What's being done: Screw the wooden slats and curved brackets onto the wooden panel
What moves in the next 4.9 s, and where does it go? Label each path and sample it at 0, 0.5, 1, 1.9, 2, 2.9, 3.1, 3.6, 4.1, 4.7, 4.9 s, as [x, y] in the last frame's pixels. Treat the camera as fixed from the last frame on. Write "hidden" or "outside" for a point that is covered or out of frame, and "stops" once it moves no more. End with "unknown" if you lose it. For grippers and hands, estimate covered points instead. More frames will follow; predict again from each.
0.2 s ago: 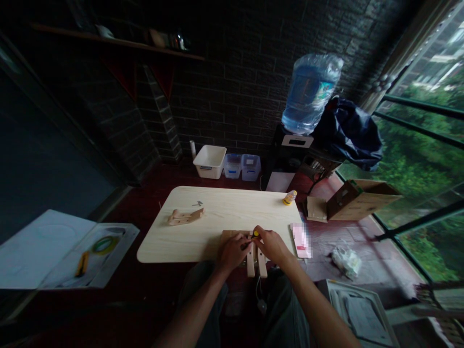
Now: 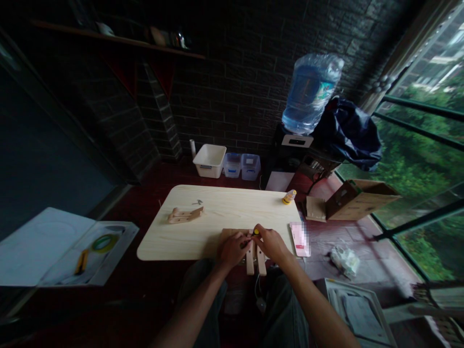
yellow and black screwdriver: [255, 233] [254, 234] hidden hidden hidden hidden hidden [272, 251] [277, 250] [276, 256] [269, 253]

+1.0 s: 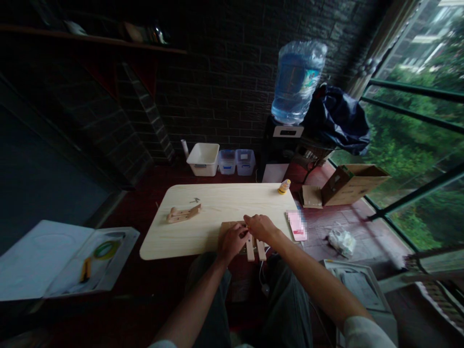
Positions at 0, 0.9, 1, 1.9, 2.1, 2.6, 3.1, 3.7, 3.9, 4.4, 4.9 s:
yellow and black screwdriver: hidden hidden hidden hidden hidden [268, 236] [272, 235] [273, 241] [265, 238] [265, 232] [259, 228]

